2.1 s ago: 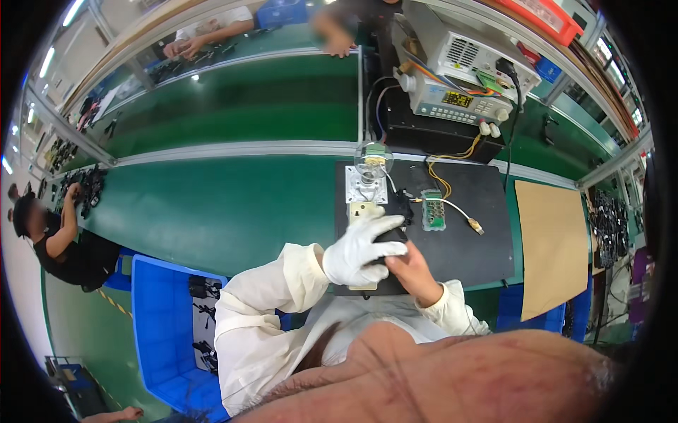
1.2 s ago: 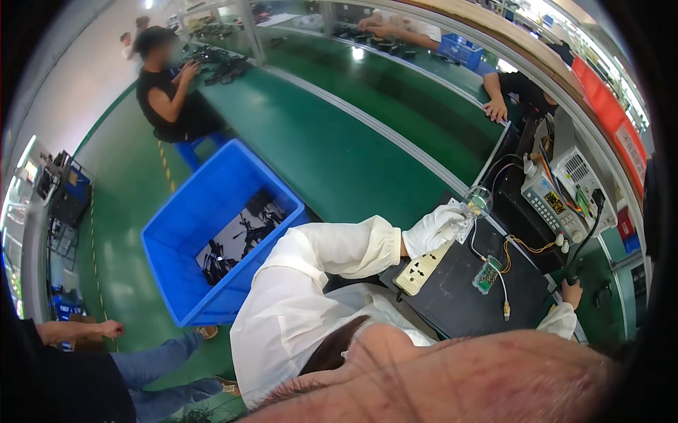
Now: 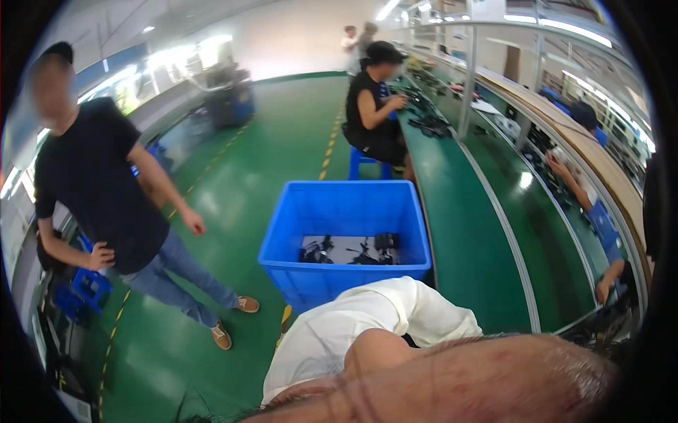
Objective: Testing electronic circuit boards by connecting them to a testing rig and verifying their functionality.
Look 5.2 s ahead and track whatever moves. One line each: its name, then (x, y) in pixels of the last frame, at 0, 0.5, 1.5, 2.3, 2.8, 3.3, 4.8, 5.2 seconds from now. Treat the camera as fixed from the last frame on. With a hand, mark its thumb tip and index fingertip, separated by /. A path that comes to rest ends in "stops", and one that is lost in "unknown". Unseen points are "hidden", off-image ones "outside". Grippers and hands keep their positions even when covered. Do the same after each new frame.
left hand: (516, 358)/(519, 354) (518, 356)/(519, 354) (519, 338)/(524, 334) (534, 270)/(533, 255) (531, 258)/(529, 245) (526, 248)/(519, 232) (524, 244)/(515, 237) (524, 245)/(516, 241)

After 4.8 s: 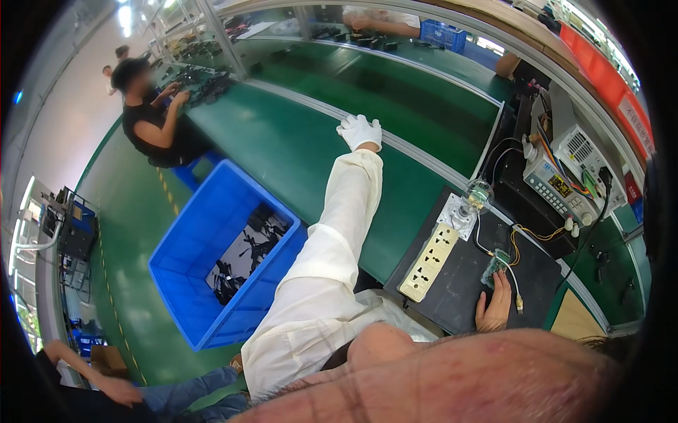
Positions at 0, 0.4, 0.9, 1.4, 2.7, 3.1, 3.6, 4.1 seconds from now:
right hand: (489, 294)/(497, 276) (490, 294)/(500, 272) (490, 296)/(498, 275) (491, 297)/(498, 278) (488, 284)/(502, 262) (489, 286)/(497, 268) stops

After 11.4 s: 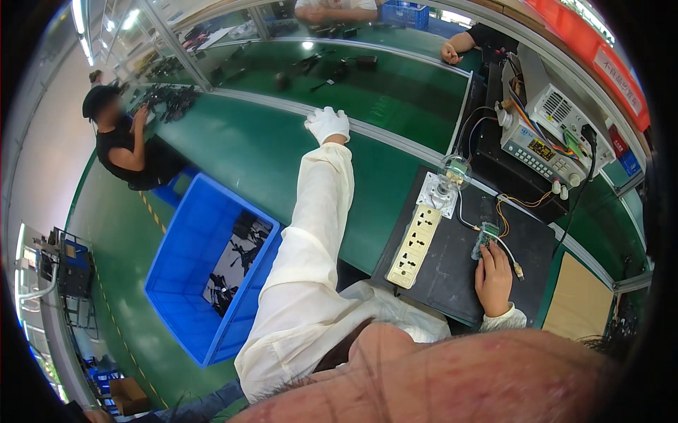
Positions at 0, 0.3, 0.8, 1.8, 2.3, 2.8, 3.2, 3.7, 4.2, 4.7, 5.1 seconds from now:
left hand: (341, 109)/(331, 112) (341, 109)/(330, 112) (341, 110)/(330, 112) (341, 109)/(326, 111) (341, 109)/(325, 110) (342, 109)/(324, 110) (342, 109)/(324, 109) (345, 107)/(327, 109) (344, 105)/(326, 103) (341, 102)/(320, 95) (343, 105)/(323, 91)

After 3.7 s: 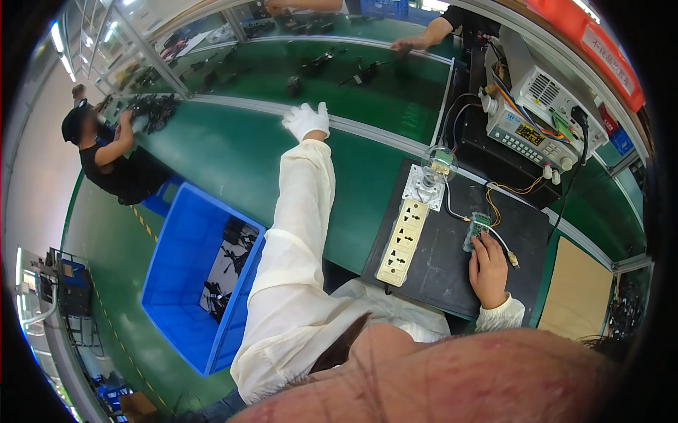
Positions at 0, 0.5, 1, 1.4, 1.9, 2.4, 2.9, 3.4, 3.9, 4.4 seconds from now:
black power adapter with cable: (295, 86) (295, 86) (295, 86) (295, 86) (295, 86) (308, 84) (317, 81) (322, 89) (387, 213) (402, 260)
left hand: (324, 103)/(306, 107) (323, 102)/(305, 101) (319, 98)/(298, 94) (322, 101)/(301, 89) (330, 100)/(320, 83) (319, 98)/(303, 86) (326, 97)/(310, 87) (332, 98)/(321, 97) (365, 174)/(379, 154) (396, 259)/(438, 235)
right hand: (479, 253)/(479, 238) (479, 254)/(479, 239) (480, 253)/(479, 240) (481, 253)/(479, 239) (481, 251)/(479, 239) (481, 250)/(479, 238) (482, 250)/(480, 239) (486, 247)/(483, 237) (477, 265)/(479, 251) (423, 303)/(413, 294)

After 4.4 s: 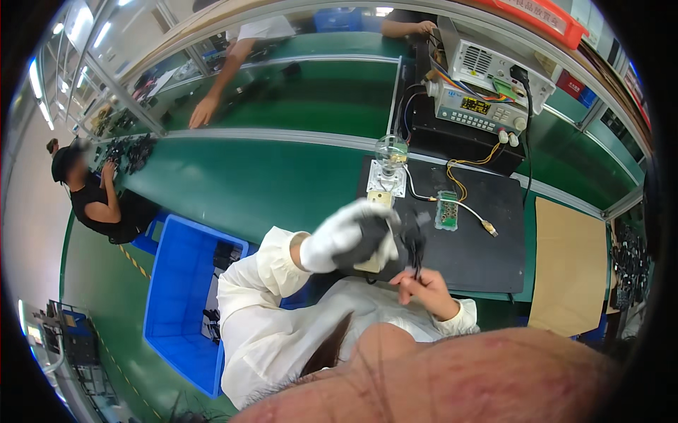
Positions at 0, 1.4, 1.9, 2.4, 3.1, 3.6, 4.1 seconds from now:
black power adapter with cable: (366, 238) (387, 177) (381, 176) (378, 176) (384, 172) (385, 172) (374, 180)
left hand: (353, 232)/(393, 208) (382, 187)/(383, 174) (385, 202)/(381, 174) (387, 204)/(381, 174) (385, 201)/(381, 174) (381, 194)/(376, 170) (380, 203)/(370, 171)
right hand: (406, 285)/(395, 279) (453, 198)/(453, 193) (451, 203)/(451, 198) (460, 203)/(456, 196) (452, 208)/(451, 198) (452, 204)/(455, 198) (452, 201)/(455, 192)

